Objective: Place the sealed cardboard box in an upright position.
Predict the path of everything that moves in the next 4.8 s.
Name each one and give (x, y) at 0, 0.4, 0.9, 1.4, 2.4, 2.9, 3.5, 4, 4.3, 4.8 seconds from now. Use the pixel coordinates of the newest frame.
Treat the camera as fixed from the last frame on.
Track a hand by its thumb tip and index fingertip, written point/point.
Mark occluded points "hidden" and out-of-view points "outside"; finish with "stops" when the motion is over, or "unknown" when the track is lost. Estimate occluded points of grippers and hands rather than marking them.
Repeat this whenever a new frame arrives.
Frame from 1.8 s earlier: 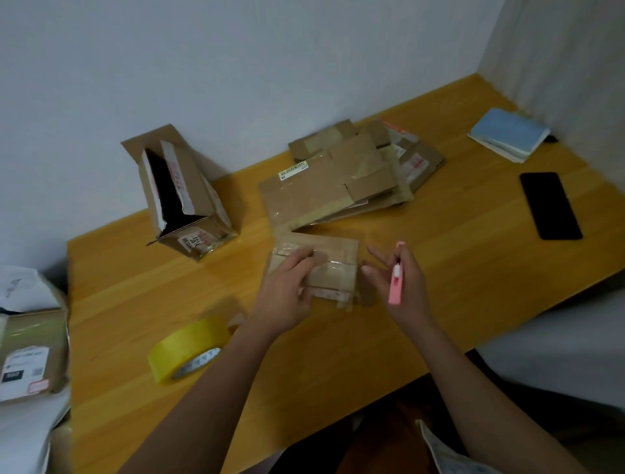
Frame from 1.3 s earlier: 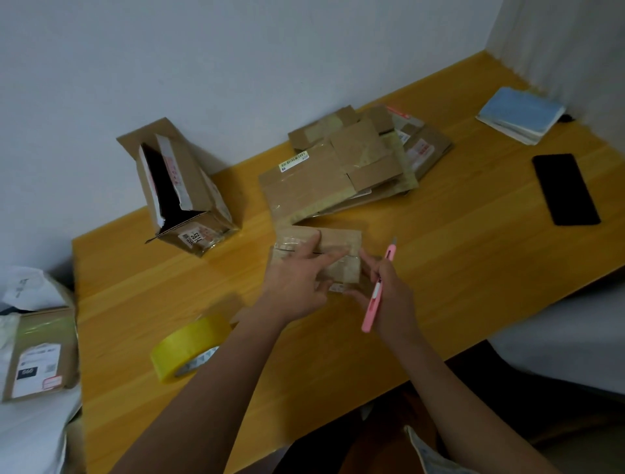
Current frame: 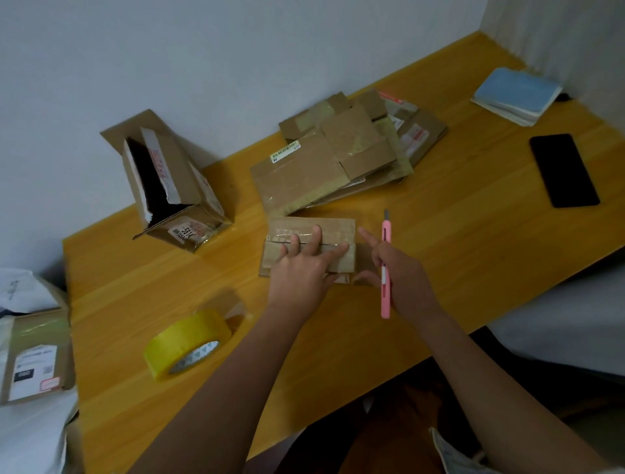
small taped cardboard box: (311, 248) (309, 249) (310, 248) (310, 248) (310, 247) (311, 247) (315, 246) (306, 253) (306, 263) (321, 271)
pink utility knife: (386, 268) (375, 274) (377, 271) (378, 272) (385, 274) (380, 246) (375, 288) (367, 258) (359, 254) (349, 234)
left hand: (339, 270)/(344, 237) (340, 281)/(341, 235) (341, 270)/(339, 234) (336, 269)/(339, 236) (336, 268)/(339, 236) (335, 269)/(339, 237) (333, 260)/(331, 236) (298, 270)/(259, 226) (298, 277)/(280, 260) (328, 307)/(282, 241)
right hand: (356, 274)/(364, 250) (351, 277)/(354, 256) (349, 267)/(341, 272) (348, 272)/(338, 272) (365, 266)/(375, 272) (359, 253)/(373, 242) (353, 265)/(367, 277) (351, 248)/(362, 255) (347, 239)/(352, 243) (343, 241)/(344, 227)

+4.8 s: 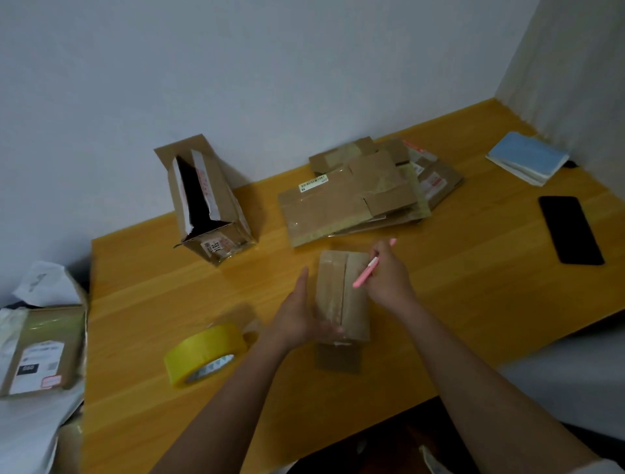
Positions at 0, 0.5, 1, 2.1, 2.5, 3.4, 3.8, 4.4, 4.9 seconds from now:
small taped cardboard box: (342, 298) (339, 286) (342, 279) (336, 279) stops
yellow tape roll: (205, 355) (205, 355) (205, 355) (214, 351) (200, 356) (200, 358) (203, 330) (269, 334) (281, 337)
pink utility knife: (371, 266) (376, 293) (381, 302) (262, 317) (253, 329) (257, 314) (294, 288) (396, 296) (389, 304)
left hand: (348, 333)/(307, 266) (342, 312)/(315, 249) (339, 290)/(319, 253) (211, 346)/(199, 351) (194, 353)/(186, 365) (190, 351)/(185, 369) (194, 317)/(182, 339) (280, 330)/(273, 313) (297, 314)/(296, 319)
right hand: (364, 272)/(368, 259) (354, 288)/(372, 286) (357, 299)/(377, 295) (257, 304)/(254, 317) (241, 321)/(247, 335) (262, 325)/(246, 316) (278, 281)/(288, 292) (379, 274)/(382, 292) (366, 298)/(377, 302)

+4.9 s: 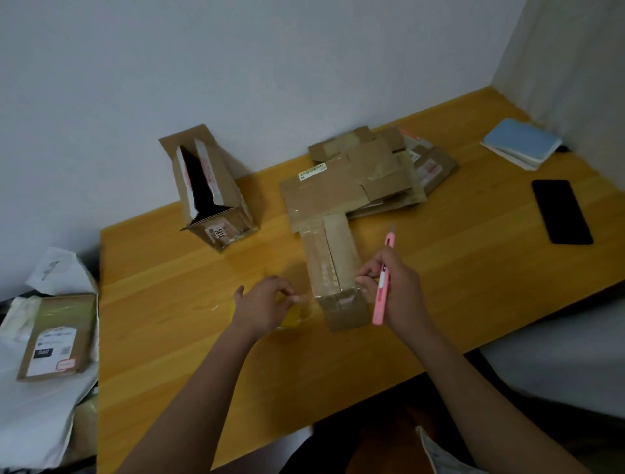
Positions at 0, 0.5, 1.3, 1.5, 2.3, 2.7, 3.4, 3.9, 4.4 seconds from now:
yellow tape roll: (283, 315) (295, 318) (297, 323) (296, 324) (294, 325) (291, 322) (270, 308) (277, 312) (288, 314)
pink utility knife: (384, 279) (388, 273) (396, 278) (392, 275) (388, 286) (386, 292) (367, 274) (377, 278) (375, 278)
left hand: (297, 292)/(296, 297) (296, 285)/(294, 296) (304, 272)/(300, 288) (301, 274)/(299, 289) (309, 284)/(302, 284) (305, 291)/(313, 286) (331, 281)/(310, 283) (326, 297)/(308, 284) (310, 289)/(294, 274)
right hand: (362, 274)/(372, 276) (368, 270)/(379, 268) (380, 269)/(388, 276) (376, 266)/(385, 274) (375, 280)/(381, 283) (367, 276)/(377, 288) (340, 277)/(365, 266) (347, 276)/(369, 272) (349, 281)/(369, 274)

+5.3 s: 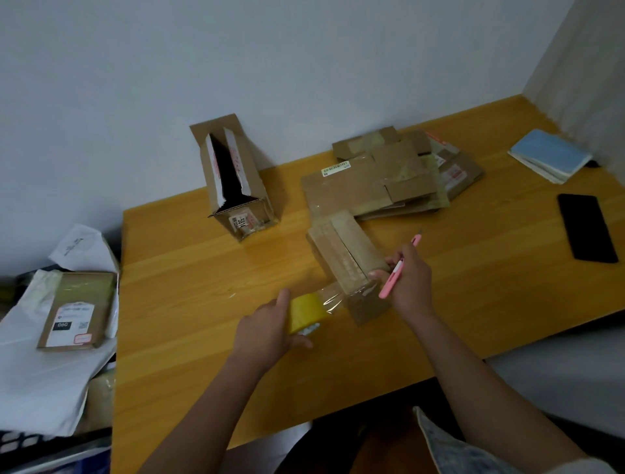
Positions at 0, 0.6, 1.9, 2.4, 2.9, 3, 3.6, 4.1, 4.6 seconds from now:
small taped cardboard box: (348, 259) (345, 260) (317, 253) stops
yellow tape roll: (301, 315) (298, 325) (298, 324) (298, 324) (282, 333) (281, 333) (281, 339) (265, 337) (261, 342)
pink utility knife: (397, 268) (396, 269) (362, 328) (359, 314) (355, 324) (348, 323) (336, 328) (343, 315) (292, 311)
left hand: (316, 340)/(288, 299) (319, 315)/(320, 290) (315, 296)/(318, 295) (316, 295)/(318, 296) (294, 306)/(300, 307) (291, 306)/(296, 307) (291, 310)/(296, 311) (274, 308)/(277, 307) (254, 334)/(233, 290)
right hand: (374, 273)/(389, 263) (377, 269)/(387, 264) (343, 316)/(340, 312) (342, 305)/(338, 301) (330, 318)/(331, 323) (323, 313)/(320, 314) (320, 321)/(317, 316) (318, 307)/(313, 308) (274, 318)/(281, 310)

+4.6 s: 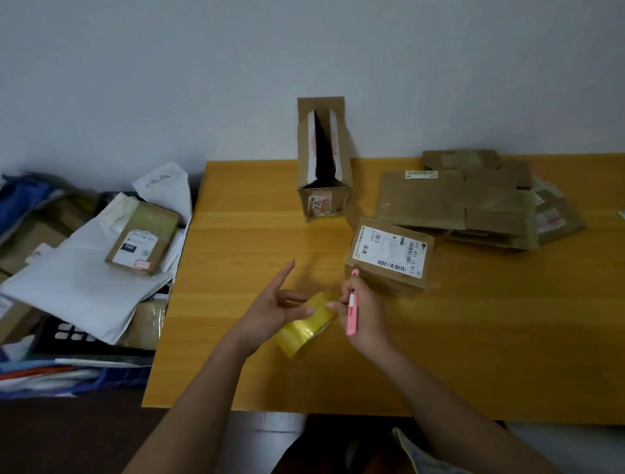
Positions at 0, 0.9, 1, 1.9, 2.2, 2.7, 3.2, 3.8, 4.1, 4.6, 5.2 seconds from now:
small taped cardboard box: (390, 256) (390, 256) (390, 256) (390, 256) (389, 254) (406, 276) (418, 290) (421, 278) (421, 280) (426, 282) (419, 279)
yellow tape roll: (306, 324) (231, 309) (234, 306) (277, 286) (271, 289) stops
pink utility knife: (353, 305) (296, 284) (299, 283) (361, 258) (431, 258) (474, 283) (474, 320) (457, 316) stops
left hand: (313, 314)/(302, 266) (213, 321)/(207, 281) (220, 317)/(212, 274) (282, 287)/(278, 262) (345, 282)/(349, 252) (392, 237)/(391, 228) (395, 275)/(386, 256) (418, 295)/(397, 284) (401, 292)/(400, 286) (396, 290)/(397, 302) (387, 294)/(393, 303)
right hand: (331, 305)/(345, 301) (283, 284)/(288, 280) (281, 285)/(292, 281) (348, 255)/(352, 250) (411, 263)/(418, 242) (451, 267)/(444, 283) (442, 308)/(467, 314) (432, 295)/(451, 306) (434, 297)/(452, 308) (438, 298)/(460, 311) (434, 297)/(455, 308)

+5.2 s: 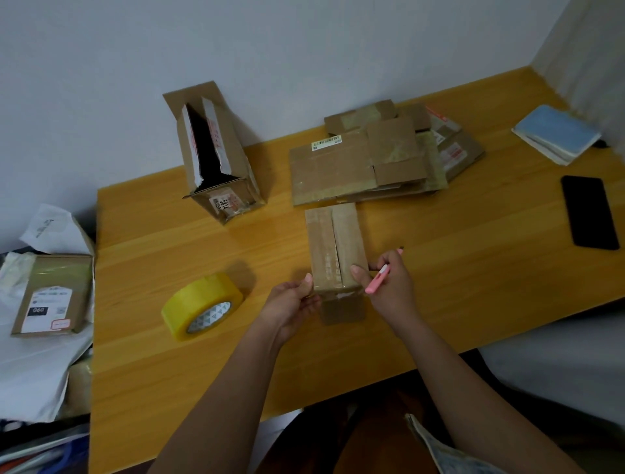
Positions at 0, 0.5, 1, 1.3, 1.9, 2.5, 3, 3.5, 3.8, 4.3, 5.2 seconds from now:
small taped cardboard box: (337, 252) (336, 254) (337, 252) (337, 251) (340, 251) (341, 251) (342, 249) (341, 247) (342, 247) (340, 247) (351, 169)
pink utility knife: (382, 275) (381, 275) (379, 273) (380, 275) (410, 286) (393, 289) (401, 274) (382, 298) (386, 287) (387, 271) (442, 178)
left hand: (312, 276)/(320, 283) (314, 277)/(312, 266) (318, 283)/(313, 271) (336, 293)/(316, 267) (330, 295)/(318, 252) (329, 287)/(318, 250) (330, 287)/(318, 249) (326, 287)/(319, 249) (327, 276)/(324, 268) (332, 272)/(319, 253) (306, 190)/(311, 190)
right hand: (354, 265)/(376, 269) (352, 265)/(376, 269) (351, 266)/(374, 270) (350, 269)/(372, 271) (379, 281)/(393, 283) (359, 289)/(384, 284) (367, 284)/(393, 271) (372, 290)/(374, 294) (364, 267)/(380, 282) (363, 272)/(378, 268) (390, 167)/(412, 183)

